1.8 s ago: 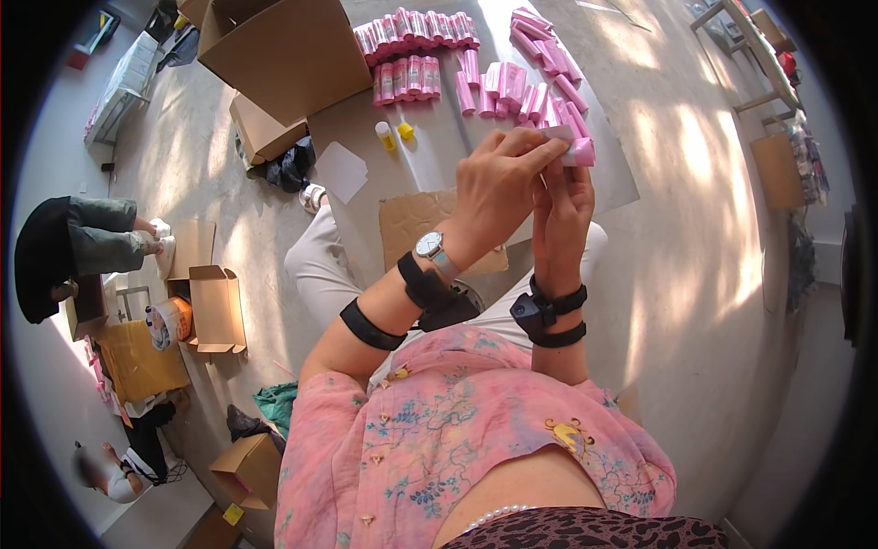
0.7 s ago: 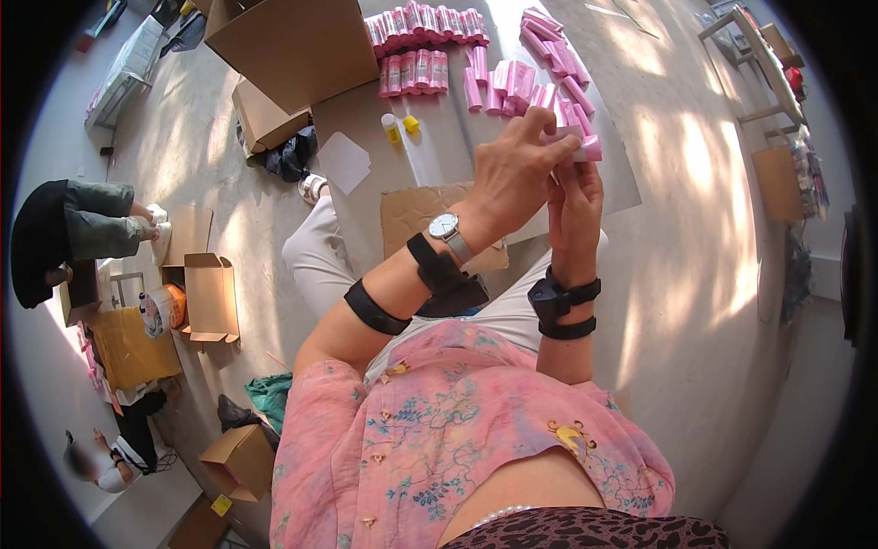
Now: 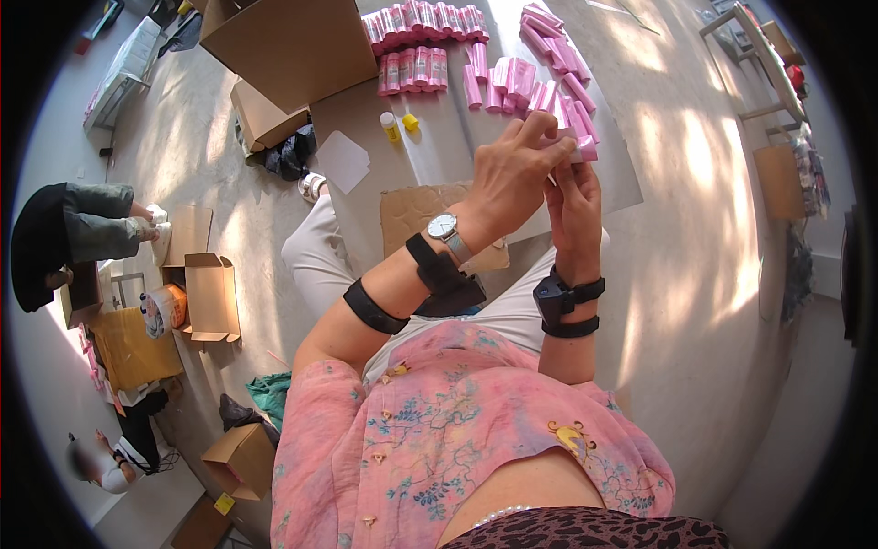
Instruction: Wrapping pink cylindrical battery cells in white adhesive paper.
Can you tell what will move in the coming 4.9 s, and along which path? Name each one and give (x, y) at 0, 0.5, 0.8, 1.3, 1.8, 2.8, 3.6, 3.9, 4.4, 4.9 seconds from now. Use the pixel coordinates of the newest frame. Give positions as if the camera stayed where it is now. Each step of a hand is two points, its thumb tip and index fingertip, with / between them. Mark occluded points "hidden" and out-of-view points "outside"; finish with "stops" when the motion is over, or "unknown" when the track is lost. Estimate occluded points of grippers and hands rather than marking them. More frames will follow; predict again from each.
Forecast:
pink cylinder with printed label: (580, 150) (580, 151) (581, 153) (578, 150) (572, 143) (563, 150) (549, 145) (548, 146) (556, 148) (560, 151)
left hand: (543, 160)/(572, 146) (542, 164)/(571, 150) (544, 165)/(575, 152) (548, 169)/(571, 146) (548, 162)/(567, 139) (533, 162)/(558, 148) (527, 149)/(547, 119) (518, 137)/(520, 107) (530, 152)/(536, 136) (529, 163)/(542, 148)
right hand: (564, 158)/(557, 138) (562, 160)/(554, 137) (563, 162)/(556, 143) (559, 161)/(557, 142) (548, 160)/(557, 134) (550, 158)/(551, 138) (544, 150)/(539, 137) (545, 150)/(541, 138) (557, 156)/(550, 136) (558, 159)/(548, 131)

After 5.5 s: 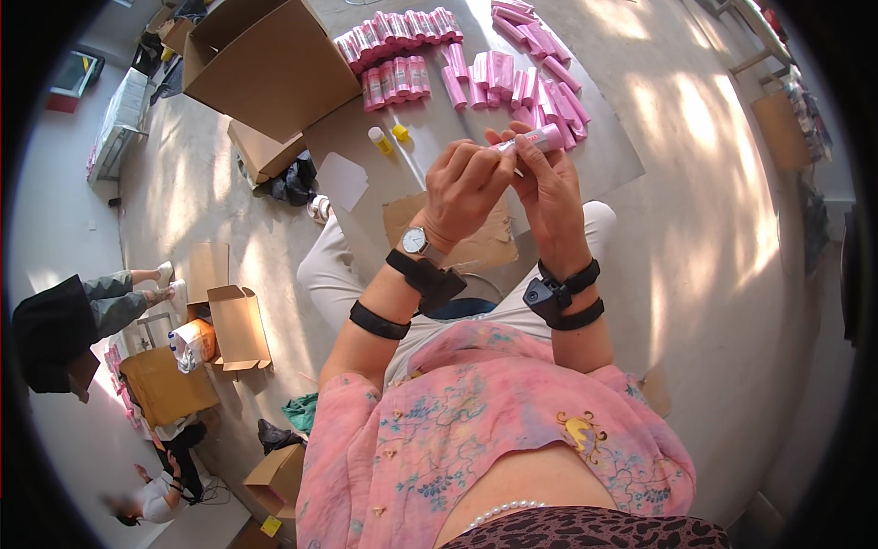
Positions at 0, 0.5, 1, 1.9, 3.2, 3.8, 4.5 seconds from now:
pink cylinder with printed label: (528, 143) (515, 148) (510, 149) (466, 166) (397, 206) (412, 209) (414, 203)
left hand: (505, 172)/(512, 155) (481, 180)/(501, 160) (474, 179)/(484, 161) (444, 195)/(435, 167) (392, 219)/(379, 205) (387, 213)/(394, 207) (376, 197)/(376, 191)
right hand: (525, 139)/(514, 126) (529, 136)/(505, 131) (537, 136)/(506, 131) (485, 181)/(482, 149) (423, 205)/(422, 186) (442, 205)/(430, 199) (441, 204)/(430, 201)

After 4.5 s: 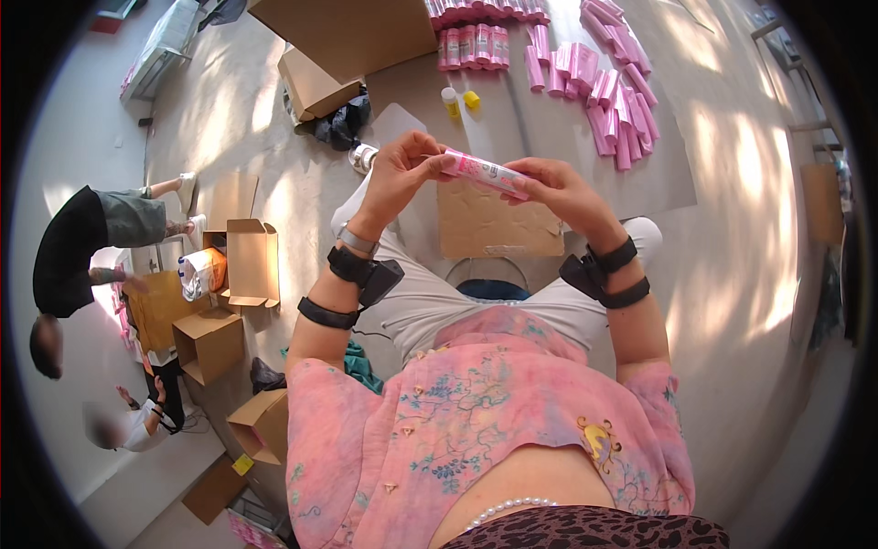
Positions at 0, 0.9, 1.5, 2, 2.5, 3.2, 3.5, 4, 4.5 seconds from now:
pink cylinder with printed label: (486, 173) (514, 81) (517, 41) (512, 50) stops
white paper sheet: (399, 124) (399, 124) (399, 124) (399, 124) (409, 137) (412, 133) (411, 136) (402, 143) (458, 182)
left hand: (447, 158)/(446, 151) (519, 90)/(514, 88) (522, 55)/(520, 46) (384, 143)/(391, 156) (391, 132)/(391, 147) (396, 135)/(391, 149) (394, 135)/(389, 147) (382, 127)/(378, 140) (434, 153)/(427, 163)
right hand: (514, 181)/(499, 175) (546, 177)/(549, 162) (557, 192)/(554, 180) (544, 194)/(538, 186) (529, 203)/(522, 194) (515, 203)/(509, 194) (522, 210)/(516, 201) (511, 211)/(506, 198) (476, 172)/(474, 168)

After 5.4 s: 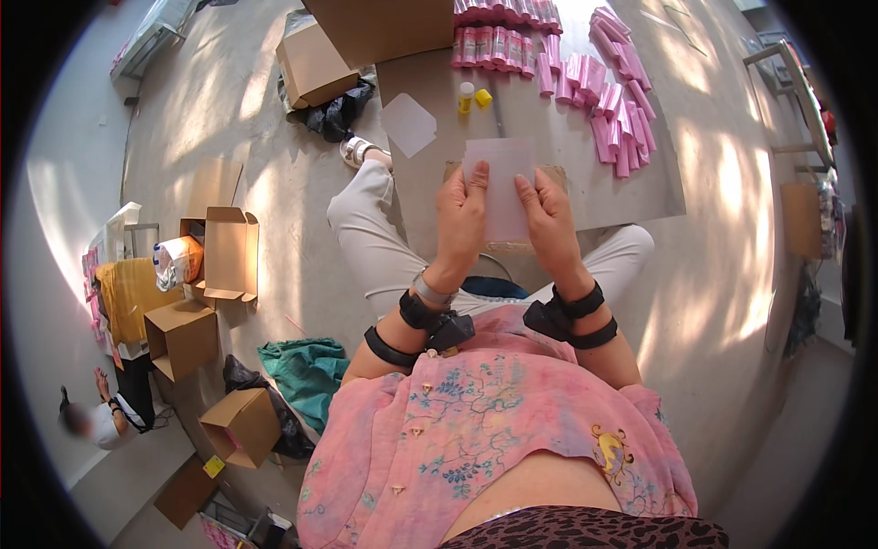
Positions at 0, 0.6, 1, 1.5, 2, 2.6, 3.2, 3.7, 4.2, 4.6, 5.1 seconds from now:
white paper sheet: (499, 188) (496, 187) (495, 193) (493, 192) (493, 190) (491, 188) (505, 182) (513, 182) (504, 177) (491, 168) (496, 168)
left hand: (479, 161)/(499, 169) (476, 153)/(488, 155) (481, 159)/(489, 159) (476, 158)/(485, 161) (468, 158)/(481, 156) (465, 155)/(474, 153) (429, 143)/(417, 150) (408, 138)/(391, 147) (418, 140)/(405, 143) (419, 134)/(415, 140) (411, 139)/(408, 144)
right hand: (518, 178)/(504, 174) (511, 181)/(499, 174) (510, 187)/(500, 174) (507, 187)/(497, 175) (504, 184)/(497, 173) (501, 183)/(495, 169) (512, 177)/(506, 166) (519, 175)/(512, 169) (500, 172)/(494, 166) (483, 165)/(482, 162) (489, 164)/(491, 158)

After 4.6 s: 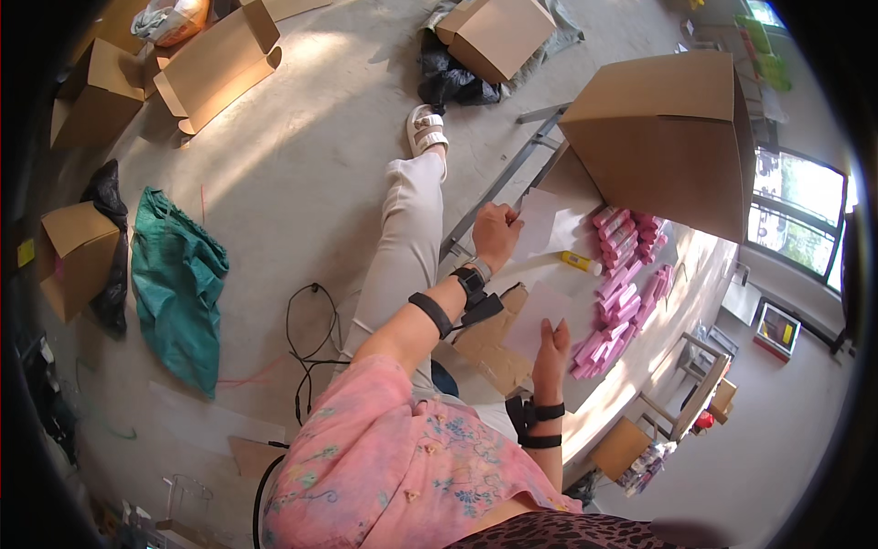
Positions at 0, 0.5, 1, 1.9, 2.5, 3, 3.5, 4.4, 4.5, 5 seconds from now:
white paper sheet: (540, 320) (543, 322) (567, 324) (563, 337) (570, 340) (576, 344) (555, 341) (542, 335) (544, 336) (552, 353)
white paper sheet: (535, 225) (532, 228) (540, 325) (547, 361) (549, 361) (554, 363) (552, 351) (543, 343) (545, 345) (553, 360)
white paper sheet: hidden hidden (538, 223) (538, 223) (538, 223) (538, 223) (538, 223) (524, 212) stops
left hand: (520, 225)/(512, 224) (517, 228)/(510, 225) (528, 303)/(527, 296) (551, 347)/(546, 339) (548, 345)/(559, 326) (548, 343)/(560, 324) (544, 336)/(555, 318) (502, 196)/(487, 191) (500, 195)/(486, 192) (503, 194)/(494, 187)
right hand: (546, 322)/(543, 313) (549, 325)/(550, 316) (564, 334)/(565, 322) (567, 357)/(566, 338) (573, 359)/(570, 348) (576, 361)/(576, 356) (562, 348)/(563, 333) (550, 340)/(550, 326) (551, 341)/(552, 326) (560, 358)/(563, 343)

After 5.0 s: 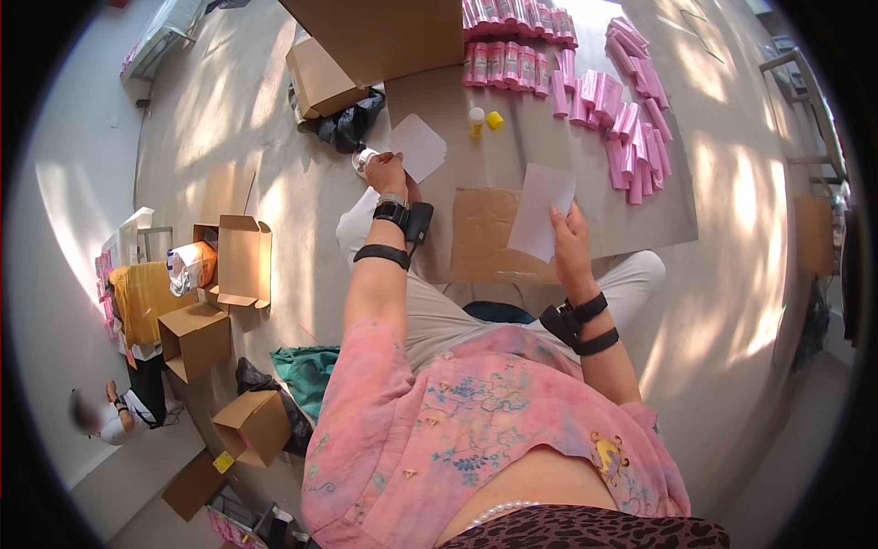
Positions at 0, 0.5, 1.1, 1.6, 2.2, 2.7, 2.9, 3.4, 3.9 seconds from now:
white paper sheet: (542, 210) (557, 197) (550, 192) (498, 169) (502, 211) (505, 214) (505, 213) (506, 218) (509, 221)
white paper sheet: (539, 217) (557, 208) hidden hidden (501, 226) (503, 229) stops
white paper sheet: (417, 147) (523, 238) (531, 234) (491, 217) (496, 260) (502, 261) (502, 259) (507, 251) (509, 243)
left hand: (400, 154)/(392, 157) (495, 207)/(493, 202) (513, 211)/(512, 207) (467, 209)/(455, 192) (480, 235)/(492, 210) (487, 237)/(498, 211) (489, 236)/(499, 211) (489, 231)/(498, 205) (495, 205)/(503, 202)
right hand: (552, 208)/(546, 192) (563, 206)/(556, 186) (548, 226)/(549, 209) (518, 190)/(501, 180) (518, 223)/(503, 203) (525, 217)/(508, 210) (529, 211)/(508, 209) (526, 210)/(505, 206) (524, 208)/(508, 199)

